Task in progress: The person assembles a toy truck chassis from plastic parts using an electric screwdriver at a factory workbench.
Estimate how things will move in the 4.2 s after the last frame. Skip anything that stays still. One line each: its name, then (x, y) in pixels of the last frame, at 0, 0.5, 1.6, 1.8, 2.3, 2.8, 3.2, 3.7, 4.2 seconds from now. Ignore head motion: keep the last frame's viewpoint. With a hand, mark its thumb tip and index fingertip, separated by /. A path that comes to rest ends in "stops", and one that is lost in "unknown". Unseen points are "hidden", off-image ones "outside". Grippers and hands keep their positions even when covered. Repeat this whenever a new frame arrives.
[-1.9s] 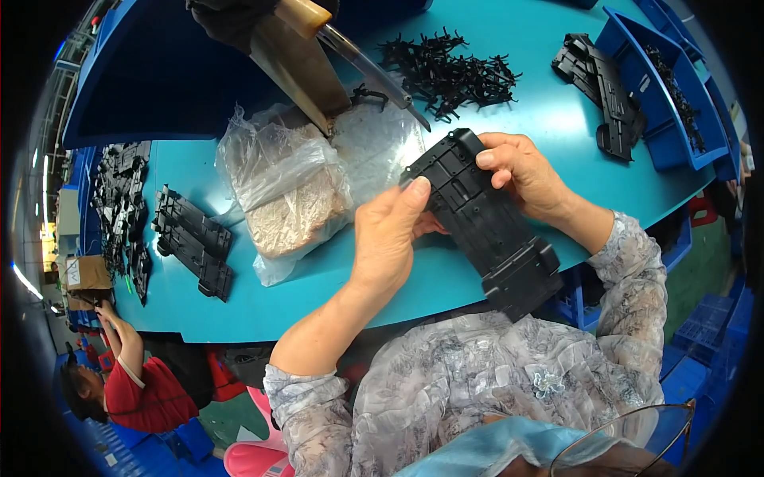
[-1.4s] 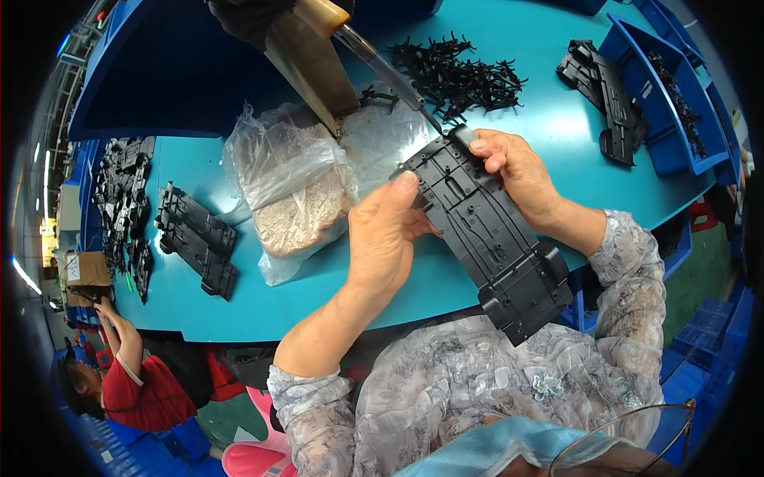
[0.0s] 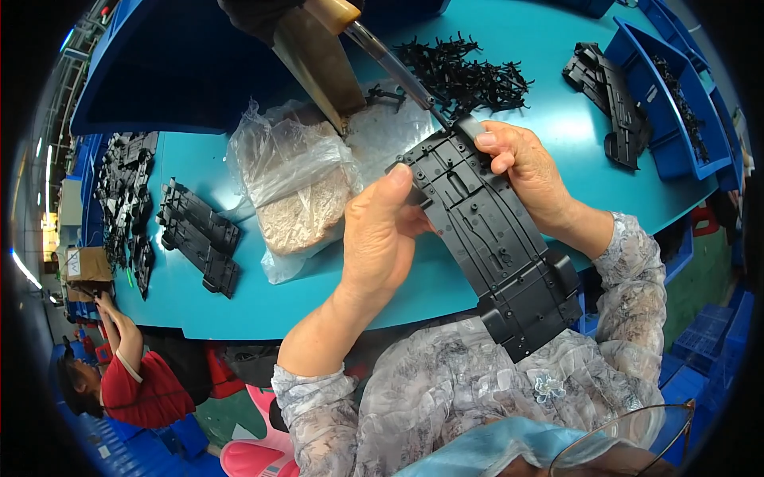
black plastic toy truck chassis: (491, 236) (490, 233) (482, 229) (478, 225) (475, 227) (471, 214) (462, 212) stops
left hand: (395, 168)/(434, 170) (398, 168)/(435, 177) (407, 175)/(429, 185) (404, 177)/(426, 185) (396, 160)/(423, 161) (385, 133)/(407, 127) (370, 135)/(397, 126) stops
right hand: (486, 139)/(479, 155) (484, 141)/(487, 158) (487, 142)/(479, 154) (486, 142)/(482, 155) (476, 137)/(482, 151) (468, 112)/(468, 121) (463, 115)/(455, 122) (462, 111)/(450, 117) (462, 112)/(446, 115)

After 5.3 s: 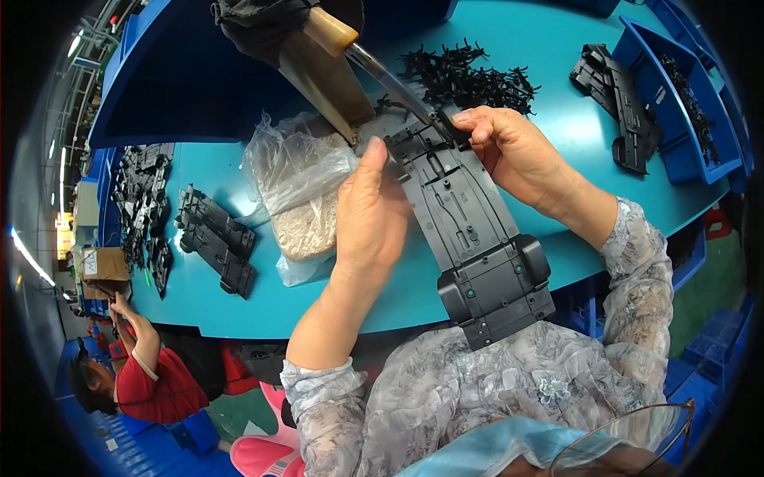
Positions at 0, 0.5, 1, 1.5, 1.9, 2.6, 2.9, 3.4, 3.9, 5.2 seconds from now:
black plastic toy truck chassis: (467, 219) (469, 218) (464, 211) (500, 223) (510, 236) (510, 237) (510, 238) (506, 239) (508, 239) (514, 235)
left hand: (380, 143)/(403, 133) (374, 144)/(407, 134) (375, 156)/(410, 151) (404, 161)/(444, 161) (415, 159)/(459, 163) (417, 149)/(461, 158) (416, 149)/(463, 159) (415, 148)/(457, 156) (414, 147)/(459, 156) (419, 145)/(465, 159)
right hand: (470, 125)/(455, 125) (473, 119)/(462, 124) (468, 121)/(475, 130) (488, 127)/(479, 138) (513, 140)/(503, 153) (525, 138)/(520, 152) (523, 137)/(519, 151) (526, 139)/(520, 154) (522, 137)/(523, 152) (525, 137)/(532, 155)

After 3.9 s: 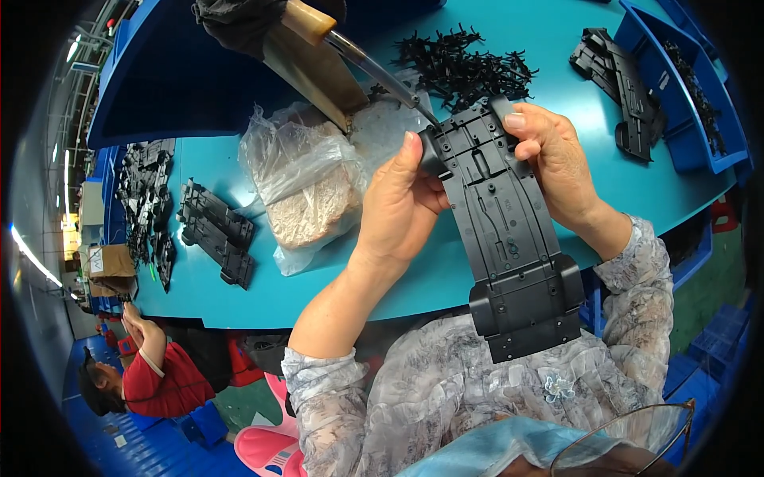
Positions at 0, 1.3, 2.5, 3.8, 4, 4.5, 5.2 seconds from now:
black plastic toy truck chassis: (501, 225) (508, 222) (505, 209) (506, 192) stops
left hand: (402, 132)/(450, 140) (406, 130)/(456, 144) (408, 140)/(453, 145) (387, 107)/(425, 115) stops
right hand: (514, 119)/(515, 134) (517, 118)/(525, 137) (513, 120)/(496, 128) (493, 81)/(483, 98) (495, 80)/(486, 99) (496, 81)/(491, 102) (497, 83)/(481, 97)

